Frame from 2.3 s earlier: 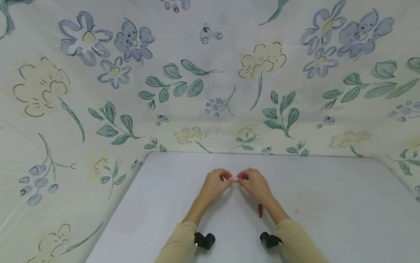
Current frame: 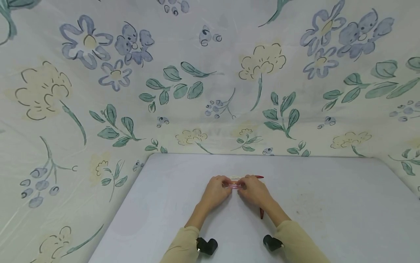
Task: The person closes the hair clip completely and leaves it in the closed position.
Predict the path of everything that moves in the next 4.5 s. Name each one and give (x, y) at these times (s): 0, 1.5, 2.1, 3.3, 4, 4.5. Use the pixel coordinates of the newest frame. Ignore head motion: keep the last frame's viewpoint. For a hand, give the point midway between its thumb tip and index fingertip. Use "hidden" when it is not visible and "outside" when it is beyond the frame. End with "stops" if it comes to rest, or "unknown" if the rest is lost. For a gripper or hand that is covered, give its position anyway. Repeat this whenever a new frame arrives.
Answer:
dark red snap hair clip: (262, 213) (262, 213) (262, 213) (261, 207) (261, 204) (263, 203)
left hand: (220, 186) (241, 194) (252, 207) (249, 207) (248, 203) (247, 201)
right hand: (227, 187) (256, 195) (258, 203) (257, 205) (257, 204) (256, 202)

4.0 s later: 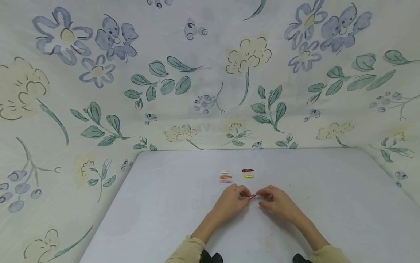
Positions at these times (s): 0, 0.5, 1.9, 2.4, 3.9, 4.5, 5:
dark red snap hair clip: (251, 197) (253, 196) (245, 177) (240, 175) stops
left hand: (239, 196) (238, 195) (230, 176) (226, 176) stops
right hand: (247, 197) (246, 195) (240, 175) (235, 174) (236, 179) (233, 176) (233, 176)

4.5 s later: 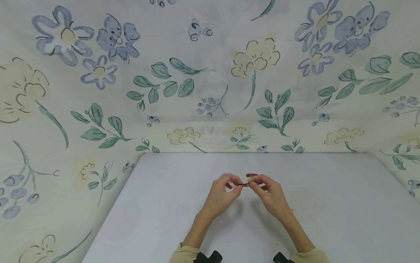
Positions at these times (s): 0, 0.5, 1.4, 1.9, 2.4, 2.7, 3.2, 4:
dark red snap hair clip: (244, 185) (244, 185) (245, 186) (251, 179) (252, 179) (254, 183) (255, 186) (255, 187)
right hand: (238, 182) (237, 183) (239, 185) (243, 180) (243, 180) (245, 183) (245, 186) (246, 187)

